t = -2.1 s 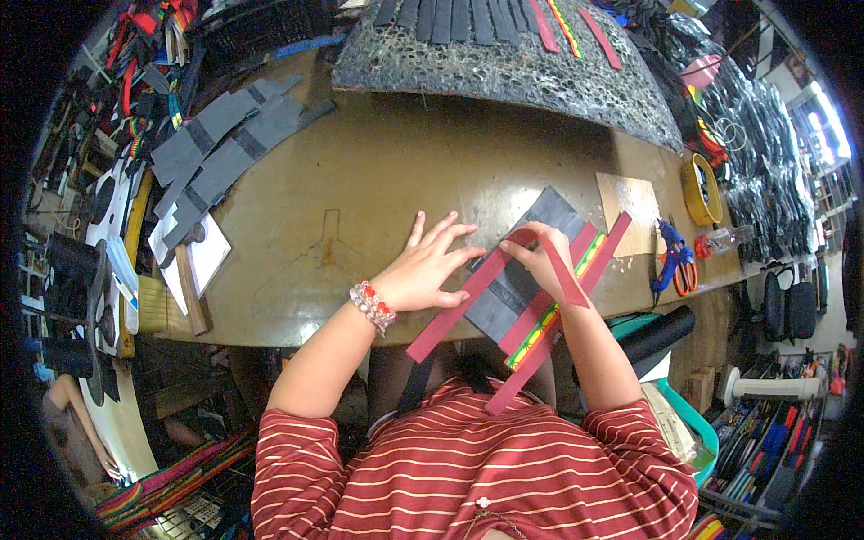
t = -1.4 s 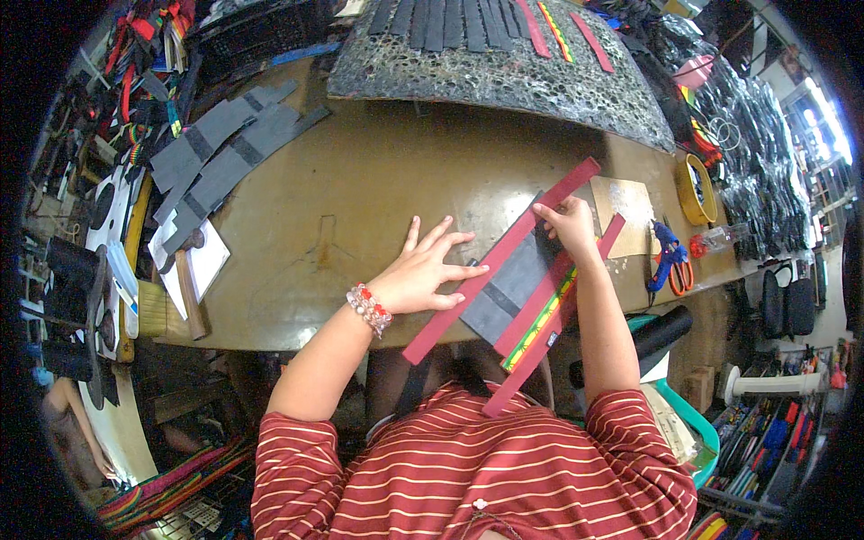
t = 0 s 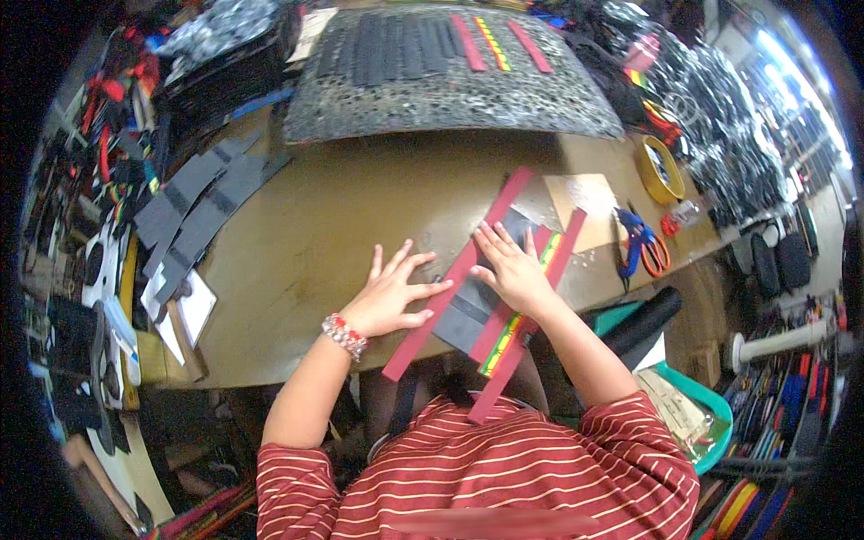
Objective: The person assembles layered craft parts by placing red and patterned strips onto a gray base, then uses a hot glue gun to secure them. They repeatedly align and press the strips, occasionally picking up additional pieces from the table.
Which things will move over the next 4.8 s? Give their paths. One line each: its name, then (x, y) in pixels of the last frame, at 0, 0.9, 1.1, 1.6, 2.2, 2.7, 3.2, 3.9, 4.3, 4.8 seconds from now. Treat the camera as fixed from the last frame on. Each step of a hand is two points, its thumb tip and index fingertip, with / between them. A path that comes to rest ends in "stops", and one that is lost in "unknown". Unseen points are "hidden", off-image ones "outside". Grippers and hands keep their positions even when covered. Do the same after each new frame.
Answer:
gray base panel with attached strips: (475, 305) (474, 290) stops
blue hot glue gun: (633, 239) (514, 216) (461, 229) (450, 241) (632, 231) (638, 234) stops
short red strip: (468, 43) (468, 43) (468, 43) (468, 43) (468, 43) (468, 43) (468, 43) (466, 38) (478, 70) (506, 262)
left hand: (429, 320)/(449, 289) (415, 267)/(401, 247) (425, 269)/(402, 236) (425, 274)/(414, 247) (423, 271)/(408, 250) (424, 273)/(417, 261) (423, 278)/(422, 259) (424, 286)/(426, 272) (454, 273)/(454, 216) (457, 285)/(452, 231)
right hand: (474, 257)/(482, 221) (525, 236)/(543, 226) (460, 252)/(487, 238) (455, 265)/(479, 240) (617, 233)/(628, 242) (583, 231)/(612, 213) (478, 69)/(490, 70) (470, 64)/(497, 60) (516, 122)/(515, 112) (550, 242)/(545, 238)

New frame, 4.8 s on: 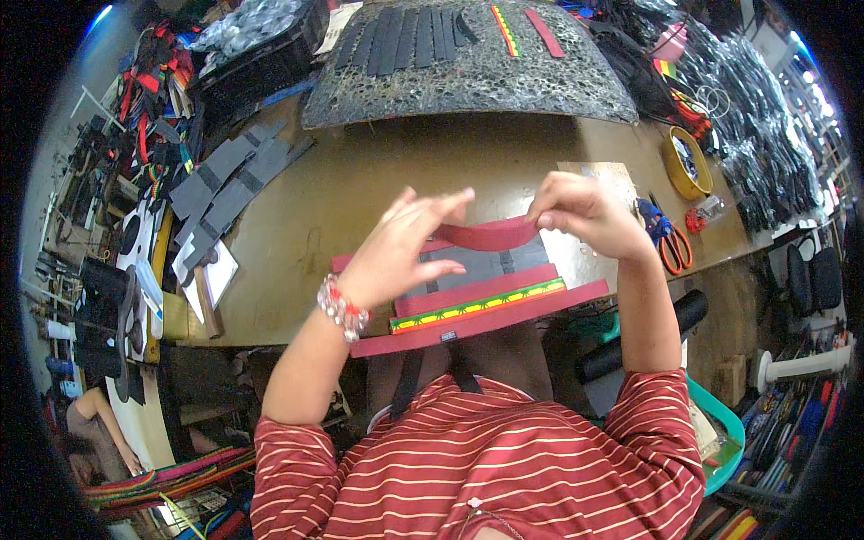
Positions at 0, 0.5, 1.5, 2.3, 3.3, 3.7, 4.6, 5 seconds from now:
short red strip: (486, 236) (474, 227) (463, 244) stops
left hand: (450, 261)/(446, 208) (377, 237)/(382, 244) (380, 253)/(377, 251) stops
right hand: (542, 222)/(538, 218) (557, 202)/(557, 196) (544, 231)/(547, 229) (545, 235)/(548, 234) stops

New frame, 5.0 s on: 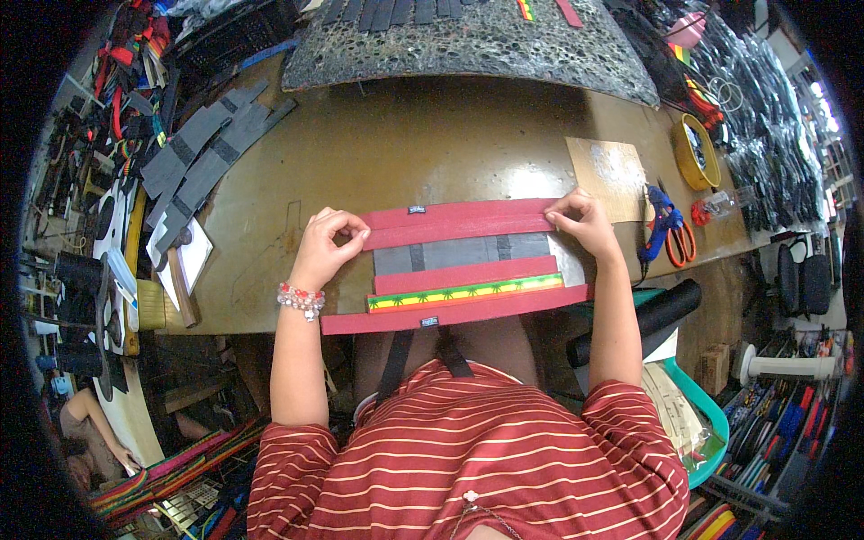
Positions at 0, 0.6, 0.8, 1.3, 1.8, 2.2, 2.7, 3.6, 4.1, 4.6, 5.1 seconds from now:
gray base panel with attached strips: (462, 254) (462, 254) (461, 254) (497, 269) (511, 247) stops
long red strip: (452, 211) (452, 211) (452, 211) (477, 216) stops
short red strip: (459, 225) (460, 226) (461, 225) (497, 218) (507, 225) (508, 216) (508, 217) (500, 216) (497, 219) (499, 216) (498, 211)
left hand: (364, 235)/(359, 232) (371, 234)/(368, 227) (372, 230)/(369, 221) (439, 286)/(422, 279) (446, 290)/(427, 282) (447, 294)/(462, 267) (447, 293)/(463, 268) (459, 291)/(466, 276) stops
right hand: (547, 217)/(549, 214) (548, 218)/(549, 211) (562, 229)/(547, 185) (486, 238)/(489, 231) (482, 244)/(490, 236) (478, 248)/(492, 238) (477, 244)/(491, 231) (513, 191)/(524, 187) (516, 182)/(529, 182) (537, 160)/(542, 160) (529, 176)/(530, 168)

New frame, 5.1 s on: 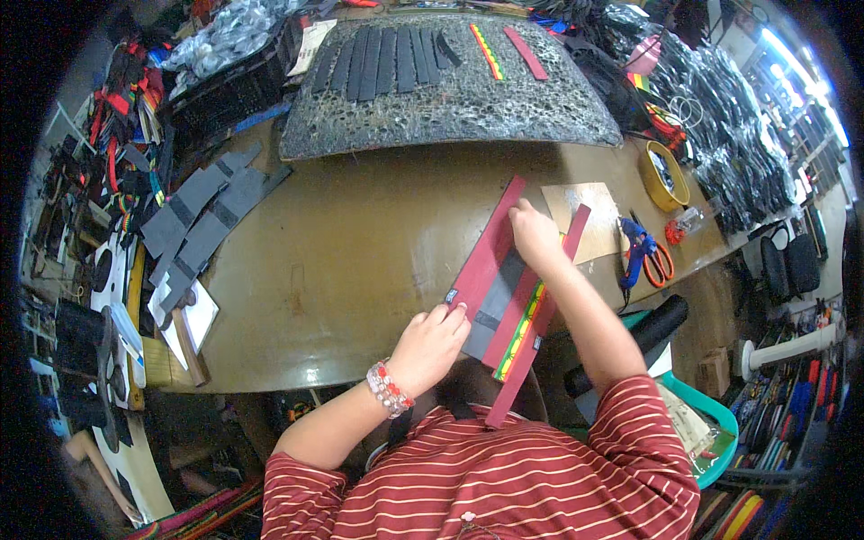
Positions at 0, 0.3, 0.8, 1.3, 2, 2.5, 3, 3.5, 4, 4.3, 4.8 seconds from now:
gray base panel with attached strips: (505, 286) (486, 291) (490, 291) (478, 302) stops
red, yellow and green patterned strip: (486, 51) (486, 51) (486, 51) (475, 47) (423, 304) (479, 260) (527, 286) (477, 289) (463, 289) stops
left hand: (457, 341)/(463, 321) (423, 321)/(436, 305) (424, 325)/(437, 310) (425, 324)/(438, 310) (350, 282)/(382, 260) (428, 296)/(427, 285) (395, 321)/(397, 316) (396, 321)/(396, 317) (409, 325)/(395, 318) stops
right hand: (511, 226)/(511, 219) (517, 97)/(516, 94) (504, 69)/(512, 64) (481, 65)/(483, 68) (531, 297)/(514, 318) (508, 308)/(464, 290) (450, 297)/(454, 288) (425, 305)/(435, 304) (459, 281)/(463, 275) (473, 267)/(480, 263) (473, 269)/(481, 263)

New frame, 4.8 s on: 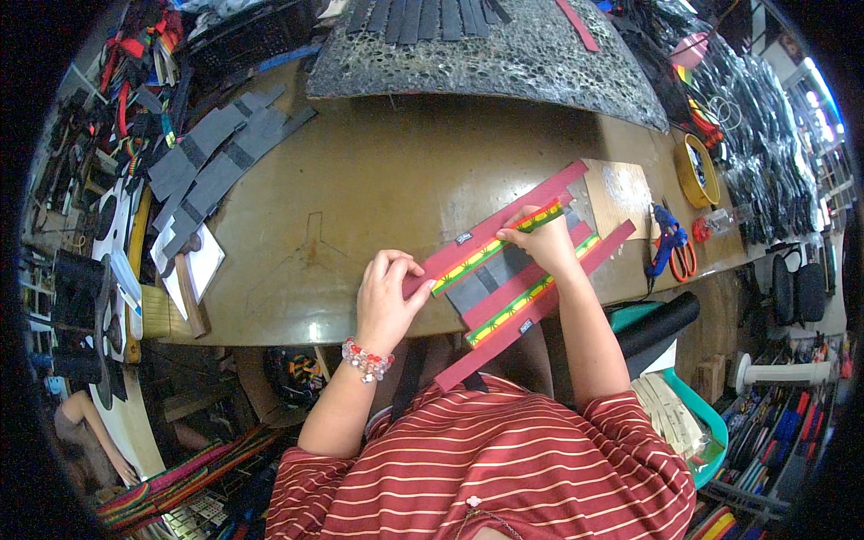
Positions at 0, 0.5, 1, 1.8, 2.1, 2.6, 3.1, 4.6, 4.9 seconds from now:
red, yellow and green patterned strip: (494, 247) (507, 234) (509, 226) (541, 250) (533, 257) (528, 244) (502, 254) (502, 240) (502, 238)
left hand: (428, 285)/(413, 277) (462, 261)/(461, 246) (472, 235)/(463, 234) (487, 258)/(486, 214) (501, 270)/(506, 263) (451, 264)/(450, 234) (415, 277)/(416, 271) (425, 284)/(414, 272) (439, 275)/(441, 262)
right hand: (501, 233)/(510, 227) (530, 211)/(536, 212) (536, 207)/(543, 206) (577, 218)/(573, 211) (532, 228)/(515, 182) (525, 212)/(499, 213) (443, 271)/(454, 268) (504, 230)/(511, 229) (500, 229)/(512, 226)

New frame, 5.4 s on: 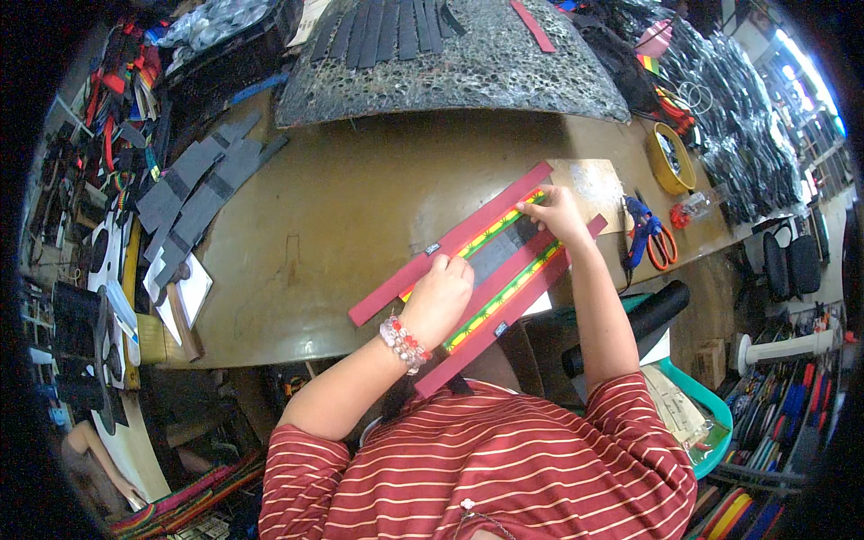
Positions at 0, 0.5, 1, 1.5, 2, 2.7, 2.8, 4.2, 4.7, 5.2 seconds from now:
short red strip: (533, 24) (533, 24) (533, 24) (533, 24) (533, 24) (529, 23) (531, 10) (508, 250) (502, 254) (501, 253)
left hand: (458, 288)/(463, 271) (458, 289)/(462, 267) (457, 287)/(462, 268) (455, 289)/(461, 267) (450, 292)/(459, 269) (412, 306)/(415, 293) (412, 306)/(415, 292) (394, 291)/(394, 282) (411, 297)/(412, 288) (416, 298)/(412, 288)
right hand: (515, 205)/(521, 205) (514, 208)/(524, 206) (520, 198)/(528, 199) (526, 197)/(534, 200) (522, 250)/(509, 215) (543, 42)/(557, 39) (546, 42)/(558, 40) (464, 272)/(469, 266) (454, 282)/(462, 275) (455, 280)/(460, 275)

